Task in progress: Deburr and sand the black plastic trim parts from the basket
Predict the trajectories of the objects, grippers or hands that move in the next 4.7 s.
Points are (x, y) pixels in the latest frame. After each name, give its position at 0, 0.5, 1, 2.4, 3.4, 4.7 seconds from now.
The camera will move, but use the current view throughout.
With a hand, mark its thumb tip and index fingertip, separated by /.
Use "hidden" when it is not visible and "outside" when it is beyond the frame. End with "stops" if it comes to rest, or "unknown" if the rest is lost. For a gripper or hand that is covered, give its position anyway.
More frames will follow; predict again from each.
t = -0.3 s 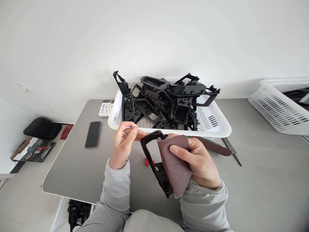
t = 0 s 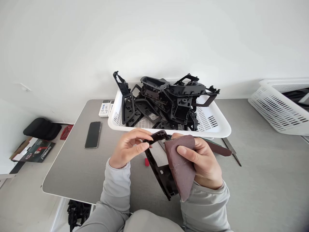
black plastic trim frame: (161, 166) (163, 166) (160, 146) (160, 144) (152, 148) (158, 152)
folded maroon sandpaper sheet: (182, 165) (184, 167) (182, 163) (179, 159) (173, 152) (184, 163)
left hand: (148, 144)/(152, 140) (149, 152)/(154, 135) (149, 147)/(156, 139) (156, 143)/(162, 135) (154, 132)/(160, 129) (155, 137)/(153, 121)
right hand: (177, 146)/(178, 156) (181, 147)/(178, 156) (178, 146)/(177, 153) (174, 150)/(165, 152) (169, 142)/(163, 144) (177, 142)/(175, 150)

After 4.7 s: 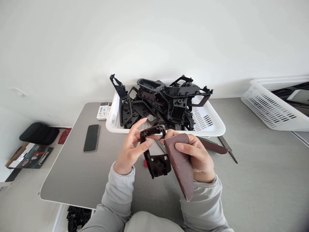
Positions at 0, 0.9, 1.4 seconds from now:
black plastic trim frame: (155, 153) (151, 149) (144, 144)
folded maroon sandpaper sheet: (180, 163) (178, 164) (167, 169)
left hand: (152, 139)/(149, 122) (144, 130)/(143, 123) (151, 136)/(140, 123)
right hand: (173, 143)/(172, 151) (170, 143)/(169, 150) (157, 151)/(160, 158)

